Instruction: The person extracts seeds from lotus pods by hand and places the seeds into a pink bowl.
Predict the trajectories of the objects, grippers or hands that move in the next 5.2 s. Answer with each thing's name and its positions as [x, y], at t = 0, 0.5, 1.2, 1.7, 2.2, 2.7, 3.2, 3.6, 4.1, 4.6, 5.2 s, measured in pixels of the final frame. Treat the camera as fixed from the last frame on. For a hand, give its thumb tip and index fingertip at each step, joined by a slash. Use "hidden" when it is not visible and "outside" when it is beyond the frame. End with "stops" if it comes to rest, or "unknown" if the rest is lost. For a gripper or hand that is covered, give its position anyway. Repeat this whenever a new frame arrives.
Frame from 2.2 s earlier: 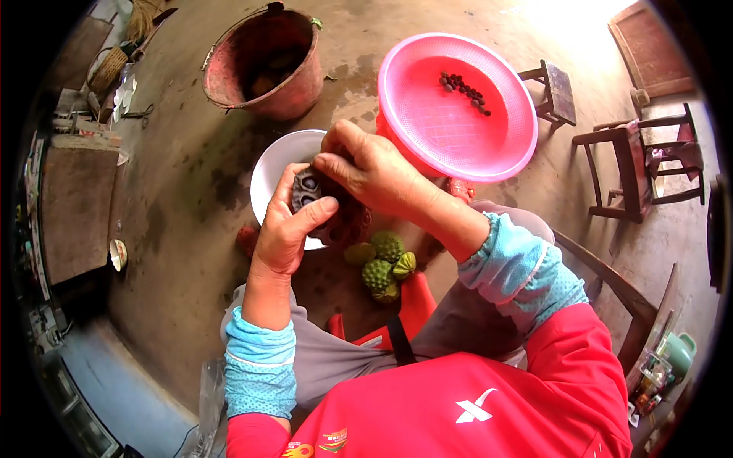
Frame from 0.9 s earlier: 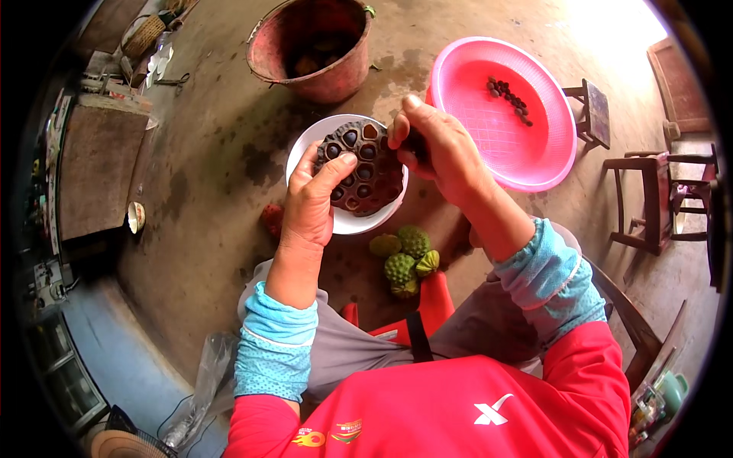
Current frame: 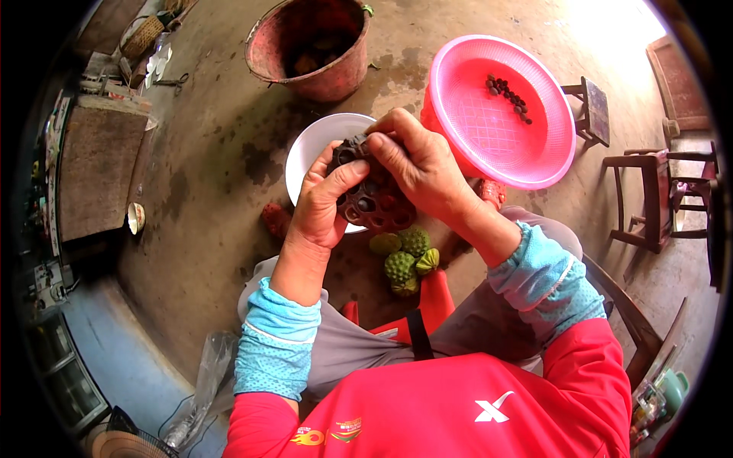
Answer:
dried brown lotus pod: [371, 185] [359, 168] [363, 186] [364, 175] [374, 183] [355, 156] [356, 158] [356, 173] [360, 173] [358, 184] [348, 174]
left hand: [362, 165]/[358, 144] [337, 157]/[343, 136] [357, 166]/[359, 152] [311, 132]/[349, 131] [324, 131]/[365, 135] [332, 149]/[332, 132] [342, 158]/[337, 139] [336, 158]/[339, 139] [340, 154]/[341, 137] [351, 158]/[349, 148] [329, 145]/[331, 145]
right hand: [368, 144]/[378, 138] [418, 102]/[407, 121] [367, 151]/[378, 146] [485, 81]/[487, 86] [398, 136]/[393, 128] [377, 130]/[390, 109] [349, 176]/[370, 121] [366, 147]/[368, 135] [377, 128]/[375, 133] [355, 147]/[381, 153] [350, 170]/[366, 157]

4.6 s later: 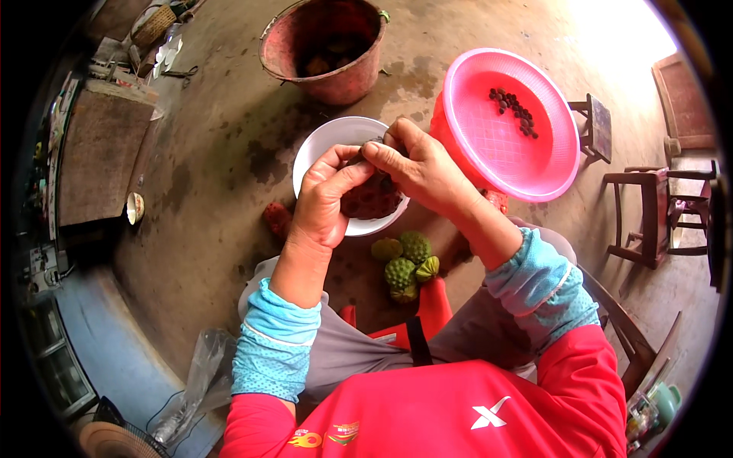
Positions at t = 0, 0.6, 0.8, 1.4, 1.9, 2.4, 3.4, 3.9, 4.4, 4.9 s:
dried brown lotus pod: [369, 187] [360, 176] [362, 173] [361, 178] [362, 144] [318, 47] hidden hidden hidden hidden
yellow-green lotus pod: hidden hidden hidden hidden hidden [382, 156] [368, 169] [380, 165] [344, 152] [341, 167]
left hand: [365, 160]/[362, 151] [342, 146]/[344, 146] [336, 140]/[340, 142] [335, 139]/[341, 141] [326, 144]/[335, 136] [288, 69]/[299, 70] [356, 170]/[358, 164] [326, 154]/[336, 145] [337, 154]/[330, 130] [335, 170]/[327, 134]
right hand: [368, 150]/[392, 158] [363, 172]/[378, 161] [393, 141]/[384, 145] [367, 154]/[373, 156] [490, 102]/[491, 89] [456, 110]/[458, 99] [436, 153]/[441, 140] [392, 153]/[392, 141] [371, 143]/[377, 123] [343, 165]/[362, 126]

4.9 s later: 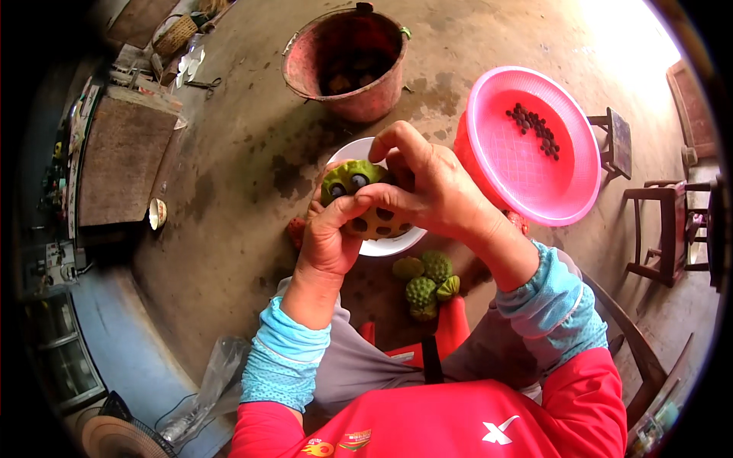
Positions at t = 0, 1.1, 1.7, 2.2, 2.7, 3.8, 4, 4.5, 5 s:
yellow-green lotus pod: [366, 199] [365, 189] [386, 188] [380, 188] [392, 187] [373, 180] [375, 171] [372, 175] [366, 183]
left hand: [361, 197]/[352, 160] [357, 180]/[362, 155] [387, 185]/[384, 161] [379, 184]/[372, 166] [384, 186]/[384, 154] [359, 165]/[353, 140] [379, 175]/[361, 140] [369, 171]/[354, 150] [366, 174]/[357, 150]
right hand: [368, 192]/[387, 154] [418, 129]/[414, 157] [404, 145]/[404, 157] [380, 156]/[403, 166] [412, 141]/[408, 148] [380, 175]/[399, 172] [404, 149]/[402, 159] [397, 149]/[402, 158] [383, 169]/[398, 166]

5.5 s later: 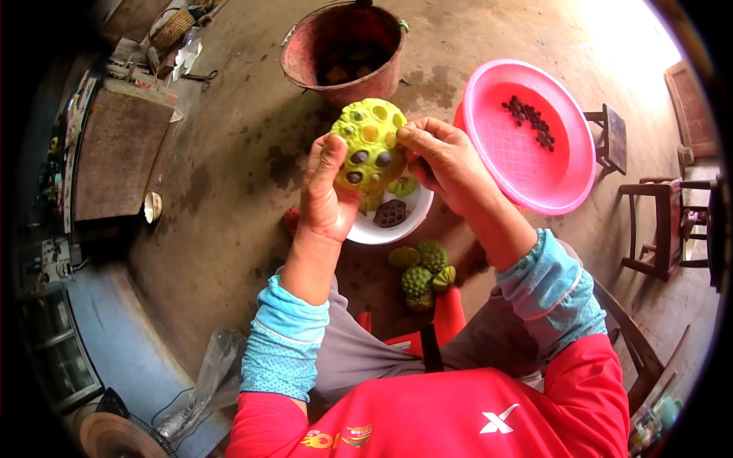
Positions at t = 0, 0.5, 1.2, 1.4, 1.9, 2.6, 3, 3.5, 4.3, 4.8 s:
yellow-green lotus pod: [369, 144] [363, 140] [364, 141] [369, 134] [374, 159] [348, 154] [372, 169] [374, 177] [395, 183] [399, 184]
handful of dark lotus seeds: [421, 166] [421, 167] [419, 168] [428, 163] [417, 170] [402, 181] [435, 168] [411, 154] hidden hidden
left hand: [333, 138]/[351, 123] [357, 148]/[361, 124] [350, 152]/[345, 131] [361, 146]/[350, 126] [365, 179]/[362, 152] [331, 152]/[334, 134] [368, 157]/[363, 143] [383, 175]/[381, 168] [377, 172]/[377, 150] [402, 170]/[394, 160]
right hand: [404, 129]/[404, 139] [391, 144]/[395, 147] [397, 138]/[396, 146] [418, 137]/[409, 132] [372, 159]/[388, 163] [388, 160]/[375, 148] [409, 134]/[408, 131] [380, 169]/[389, 154] [506, 121]/[513, 113] [413, 173]/[425, 168]

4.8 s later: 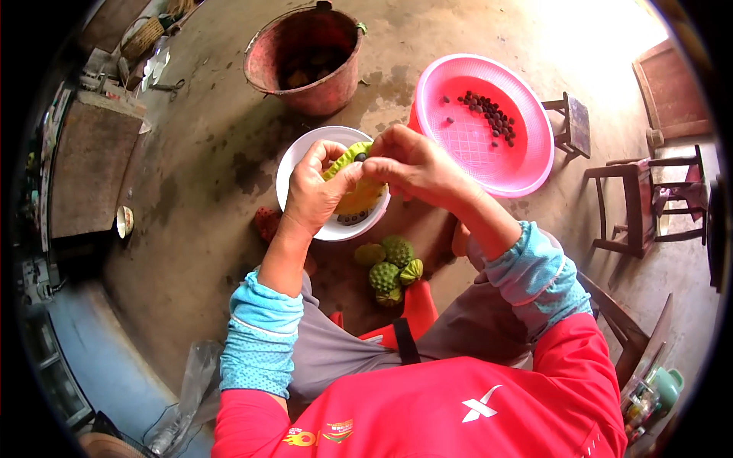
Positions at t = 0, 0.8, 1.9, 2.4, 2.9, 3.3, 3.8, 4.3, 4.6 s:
yellow-green lotus pod: [355, 177] [346, 170] [294, 51] hidden hidden hidden hidden hidden hidden
dark brown lotus pod: [353, 218] [353, 218] [353, 218] [351, 212] [356, 213] [357, 212] [369, 197] [342, 173] [337, 172]
left hand: [358, 164]/[351, 155] [334, 140]/[336, 141] [282, 93]/[292, 101] [351, 210]/[342, 207] [358, 220]/[339, 206] [364, 218]/[350, 210] [371, 199]/[360, 191] [332, 178]/[322, 150] [323, 163]/[321, 141]
right hand: [367, 165]/[380, 160] [434, 107]/[433, 105] [404, 156]/[408, 144] [408, 168]/[409, 153] [399, 185]/[402, 171] [396, 191]/[400, 179] [384, 176]/[387, 164] [366, 151]/[367, 139] [357, 143]/[351, 138]

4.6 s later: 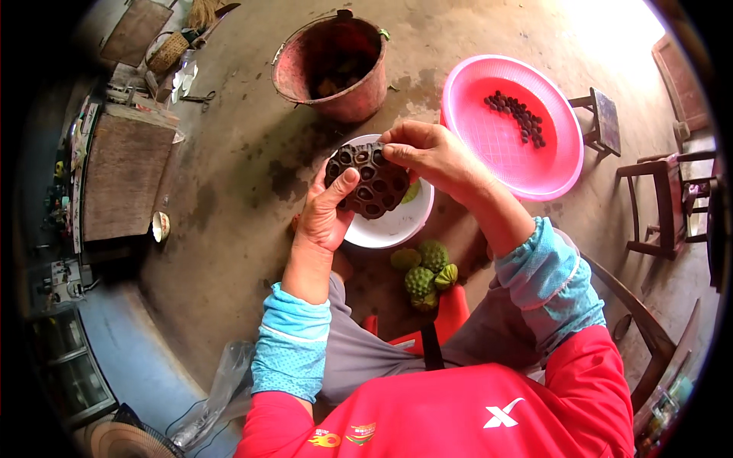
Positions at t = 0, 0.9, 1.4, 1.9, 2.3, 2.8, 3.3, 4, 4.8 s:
dark brown lotus pod: [368, 180] [351, 181] [358, 190] [362, 179] [365, 195] [355, 165] [362, 187] [360, 179] [368, 177]
left hand: [355, 171]/[353, 149] [350, 173]/[339, 148] [338, 184]/[344, 152] [363, 164]/[354, 152] [370, 179]/[365, 166] [353, 160]/[343, 143] [360, 183]/[359, 158] [360, 159]/[349, 148] [378, 178]/[374, 151]
right hand: [388, 150]/[382, 145] [362, 174]/[386, 155] [372, 158]/[375, 173] [392, 128]/[397, 156] [360, 170]/[386, 166] [386, 140]/[381, 138] [351, 192]/[381, 148] [412, 106]/[397, 126] [387, 135]/[388, 145]

